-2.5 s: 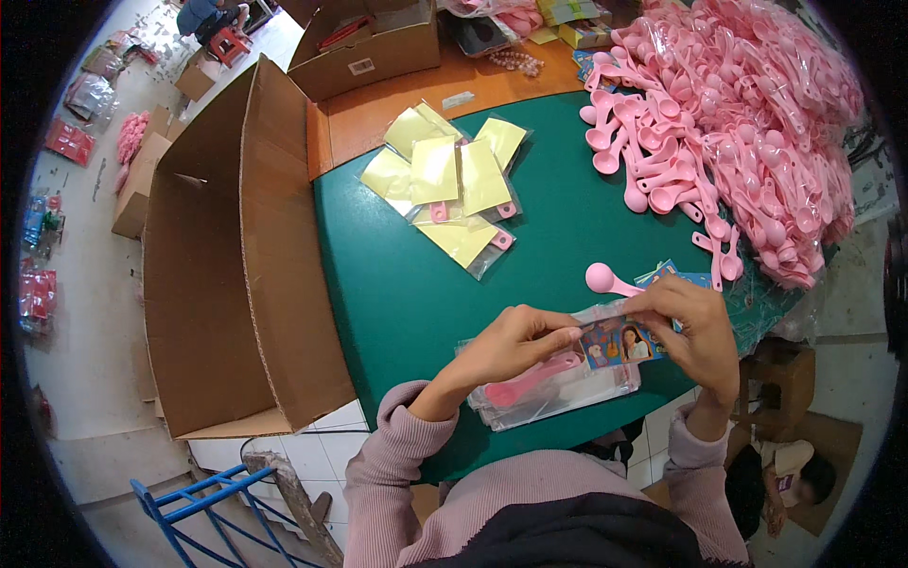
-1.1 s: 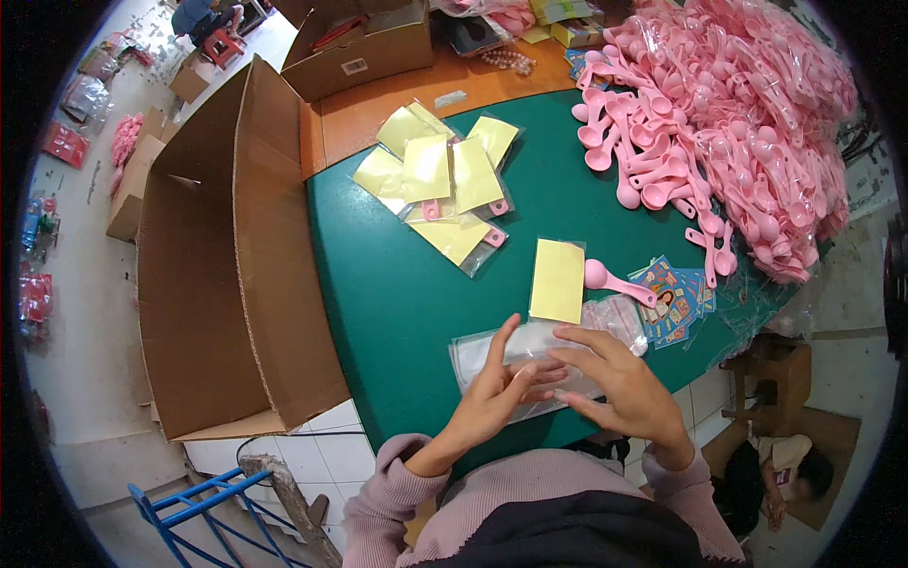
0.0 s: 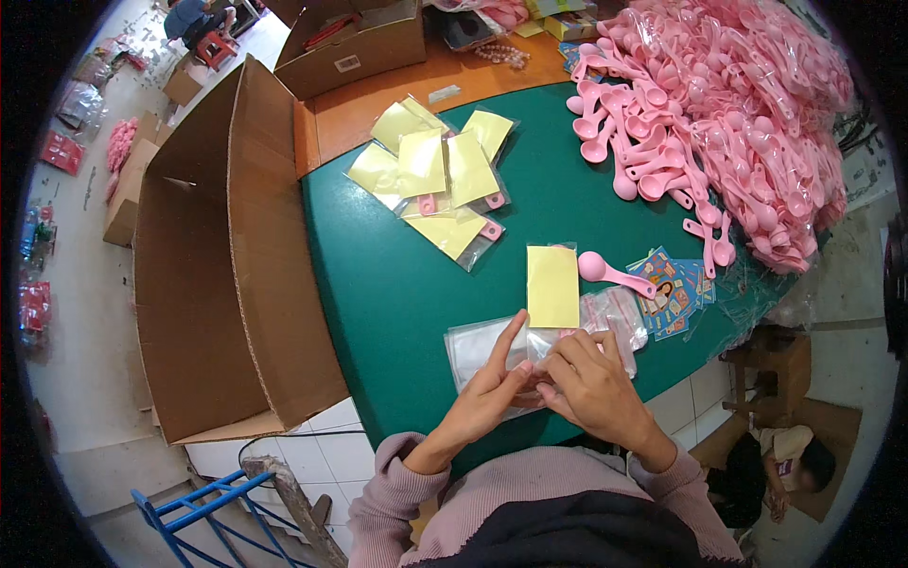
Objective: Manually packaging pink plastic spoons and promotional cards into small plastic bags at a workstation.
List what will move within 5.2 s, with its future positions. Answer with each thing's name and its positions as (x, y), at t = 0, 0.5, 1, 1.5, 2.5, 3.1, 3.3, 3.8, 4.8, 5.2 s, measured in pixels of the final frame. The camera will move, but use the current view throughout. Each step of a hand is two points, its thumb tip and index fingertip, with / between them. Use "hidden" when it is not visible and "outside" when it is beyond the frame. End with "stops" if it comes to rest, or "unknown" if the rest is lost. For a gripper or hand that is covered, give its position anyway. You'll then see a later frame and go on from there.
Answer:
clear plastic bag with pink spoon: (552, 304) (549, 306) (555, 315) (559, 318) (509, 237) (464, 174) stops
promotional card with yellow back: (552, 287) (549, 289) (554, 300) (560, 312) (504, 229) (459, 168) stops
pink plastic spoon: (614, 274) (614, 274) (614, 274) (614, 274) (614, 274) (611, 271) (641, 256) (550, 369) (540, 382) (540, 383)
clear plastic bag: hidden hidden hidden hidden hidden (547, 335) (550, 325) (558, 292) (526, 282) (548, 297)
left hand: (530, 368)/(518, 316) (527, 361)/(518, 310) (533, 370)/(554, 373) (540, 367)/(537, 358) (506, 292)/(492, 244) (541, 336)/(548, 318) (548, 324)/(552, 308) (557, 318)/(540, 262) (524, 292)/(493, 246) (542, 290)/(571, 291)
right hand: (545, 391)/(551, 372) (597, 408)/(603, 391) (588, 363)/(589, 336) (587, 367)/(593, 358) (635, 299)/(632, 273) (642, 292)/(633, 270) (660, 280)/(660, 262) (574, 369)/(574, 349) (567, 383)/(568, 363) (568, 387)/(569, 367)

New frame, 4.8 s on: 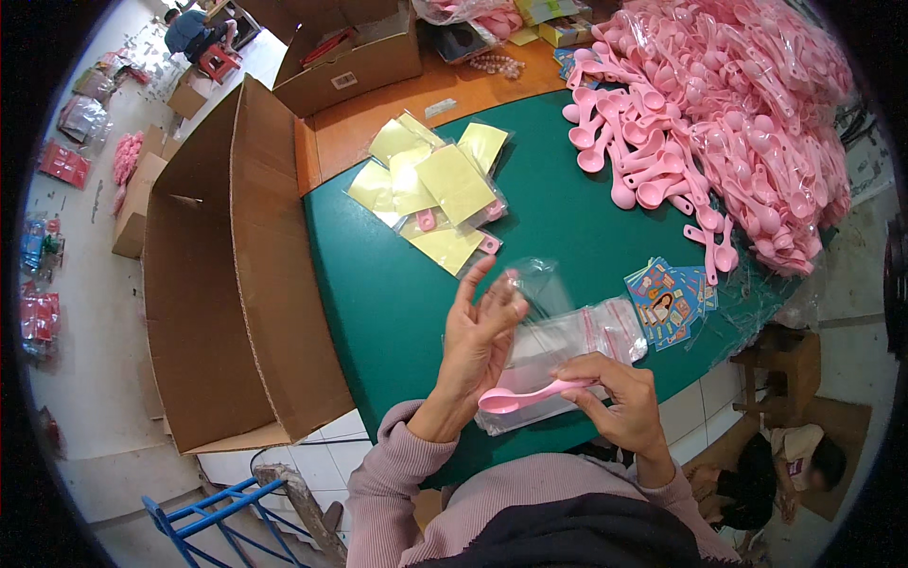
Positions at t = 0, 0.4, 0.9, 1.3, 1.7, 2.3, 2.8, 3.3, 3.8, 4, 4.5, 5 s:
pink plastic spoon: (536, 395) (536, 396) (631, 298) (617, 325) (591, 339) (534, 360) (542, 361) (562, 379) (567, 350) (566, 348) (573, 347) (571, 307)
clear plastic bag: (525, 295) (546, 310) (566, 345) (556, 346) (560, 357) (544, 348) (559, 347) (570, 361) (581, 342) (583, 341) (578, 335) (566, 276)
promotional card with yellow back: hidden hidden hidden hidden hidden (658, 296) (635, 291) (607, 355) (595, 331) (597, 333) (573, 322) (570, 259)
left hand: (522, 306)/(493, 260) (539, 305)/(569, 304) (570, 351)/(570, 347) (565, 358)/(572, 337) (566, 355)/(577, 335) (533, 311)/(560, 304) (546, 315)/(558, 320) (577, 346)/(582, 332) (539, 372)/(550, 294) (534, 340)/(533, 278) (541, 331)/(538, 279) (526, 350)/(520, 309)
right hand: (565, 395)/(566, 375) (566, 398)/(567, 379) (666, 290)/(668, 280) (653, 307)/(656, 293) (605, 330)/(619, 304) (654, 327)/(655, 297) (668, 302)/(672, 275) (627, 345)/(617, 325) (609, 345)/(630, 332) (618, 341)/(635, 339) (614, 342)/(616, 328) (563, 377)/(563, 348)

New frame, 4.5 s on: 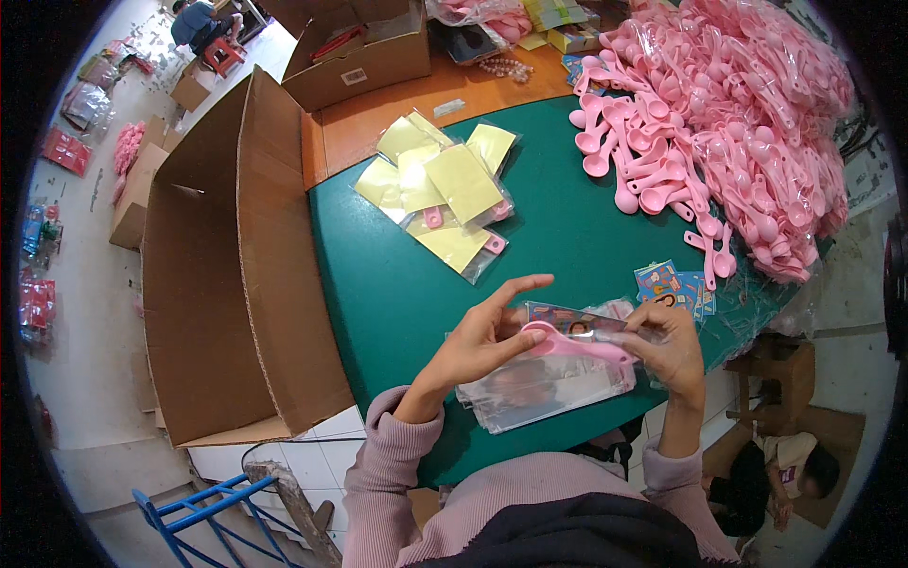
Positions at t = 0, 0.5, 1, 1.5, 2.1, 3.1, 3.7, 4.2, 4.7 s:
pink plastic spoon: (573, 346) (572, 308) hidden hidden (583, 325) (578, 353) (569, 316) (528, 198) (528, 198)
clear plastic bag: (579, 335) (568, 277) (568, 275) (561, 291) (562, 302) (559, 315) (547, 277) (501, 172) (501, 172)
promotional card with yellow back: (575, 322) (572, 261) (571, 261) (561, 278) (559, 283) (558, 306) (544, 266) (497, 165) (497, 165)
pink plastic spoon: hidden hidden hidden hidden (705, 256) (705, 256) (705, 256) (709, 247) (622, 336)
left hand: (544, 329)/(542, 279) (527, 349)/(522, 309) (517, 328)/(514, 295) (533, 336)/(526, 297) (539, 349)/(556, 347) (544, 359)/(537, 343) (522, 315)/(528, 276) (557, 333)/(558, 316) (550, 325)/(551, 313)
right hand: (615, 342)/(616, 329) (564, 376)/(564, 347) (532, 345)/(540, 330) (537, 374)/(542, 363) (611, 357)/(619, 315) (589, 344)/(598, 341) (637, 315)/(636, 298) (715, 267)/(720, 260) (644, 330)/(656, 313)

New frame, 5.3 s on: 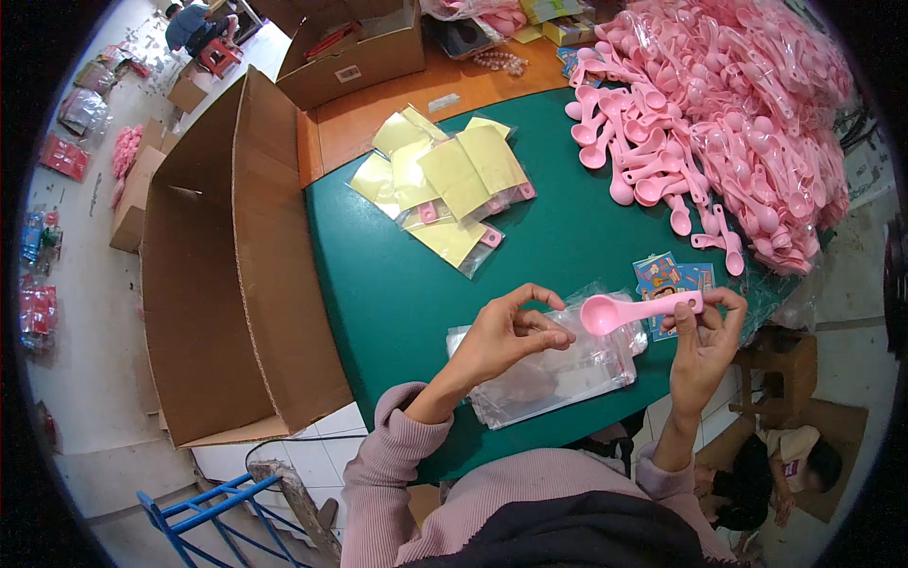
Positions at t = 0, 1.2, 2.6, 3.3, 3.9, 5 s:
pink plastic spoon: (638, 308) (528, 361) (575, 351) (580, 315) (563, 325) (578, 326)
clear plastic bag: (546, 338) (542, 347) (590, 340) (559, 291) (548, 297) (557, 295)
promotional card with yellow back: (658, 278) (677, 283) (572, 328) (556, 273) (548, 280) (554, 284)
left hand: (561, 331)/(560, 312) (557, 303)/(577, 313) (546, 348)/(540, 273) (536, 358)/(526, 313) (535, 347)/(531, 322) (547, 351)/(540, 339)
right hand: (679, 303)/(702, 291) (697, 303)/(709, 283) (619, 334)/(619, 320) (563, 379)/(563, 360) (599, 405)/(607, 391) (581, 334)/(586, 330)

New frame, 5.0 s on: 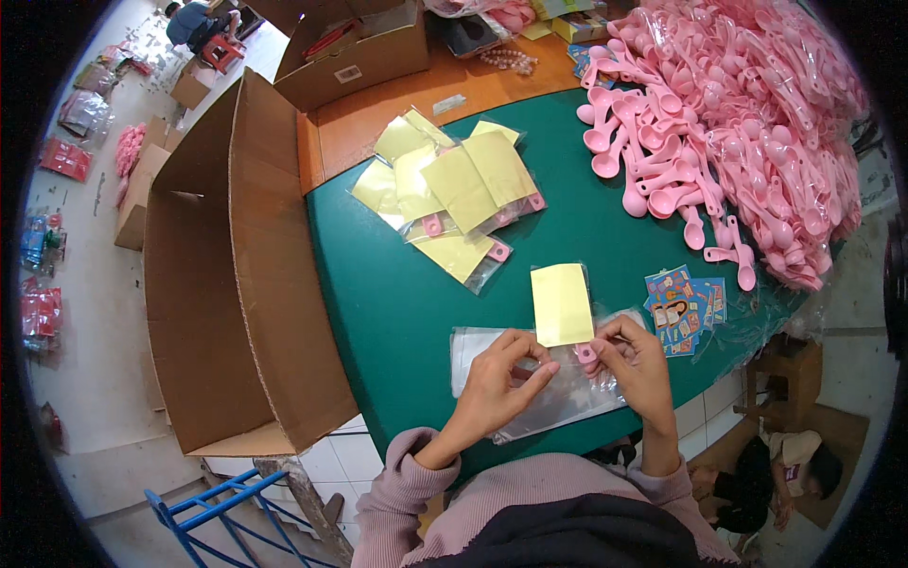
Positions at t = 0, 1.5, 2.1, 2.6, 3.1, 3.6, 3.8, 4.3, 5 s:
clear plastic bag: (565, 315) (428, 121) stops
promotional card with yellow back: (562, 304) (424, 115) stops
pile of yellow spoon packets: (443, 196) hidden (414, 144) stops
pink plastic spoon: hidden (582, 65) (582, 65) (582, 65) (600, 75) (648, 102) hidden hidden hidden
pink plastic spoon: hidden (616, 60) (630, 75) (658, 106) hidden hidden hidden hidden hidden
small stack of blue cards: hidden hidden (605, 78) (605, 78) (604, 95) (614, 129) (627, 137) (614, 80) (695, 89)
right hand: (587, 352)/(592, 347) (660, 127)/(656, 118) (633, 95)/(632, 83) (654, 106)/(649, 95) (601, 89)/(598, 82) (629, 142)/(600, 115) (634, 142)/(607, 116) (627, 76)/(611, 69) (696, 105)/(694, 84)

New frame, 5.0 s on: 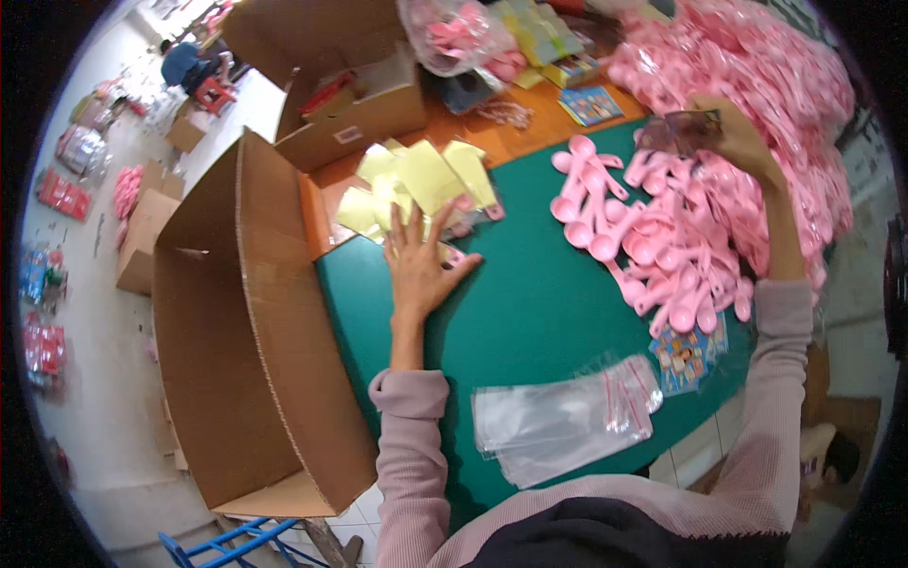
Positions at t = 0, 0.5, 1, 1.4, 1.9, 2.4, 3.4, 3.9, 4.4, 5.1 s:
small stack of blue cards: (678, 132) (674, 364) stops
pink plastic spoon: hidden hidden hidden (688, 288) (634, 351) (618, 359) (555, 418) (567, 408) (588, 415) (578, 399)
clear plastic bag: hidden (545, 408) (562, 376) (557, 393) (561, 403) (559, 404) (564, 406) (575, 405) (589, 410) (594, 388)
promotional card with yellow back: hidden hidden (673, 369) (673, 369) (673, 369) (673, 369) (673, 369) (674, 356) (640, 403) (593, 379)
left hand: (472, 263)/(446, 208) (503, 311)/(492, 286) (563, 384)/(565, 354) (567, 377)/(565, 363) (576, 387)/(570, 357) (575, 378)/(578, 352) (560, 362)/(584, 359) (576, 363)/(596, 361) (603, 389)/(607, 378) (546, 400)/(542, 331)
right hand: (680, 147)/(677, 125) (691, 362)/(694, 329) (645, 280)/(632, 268) (681, 294)/(673, 279) (667, 330)/(678, 321) (645, 334)/(663, 315) (665, 389)/(673, 345) (693, 355)/(699, 332) (668, 386)/(647, 374) (622, 389)/(631, 378)

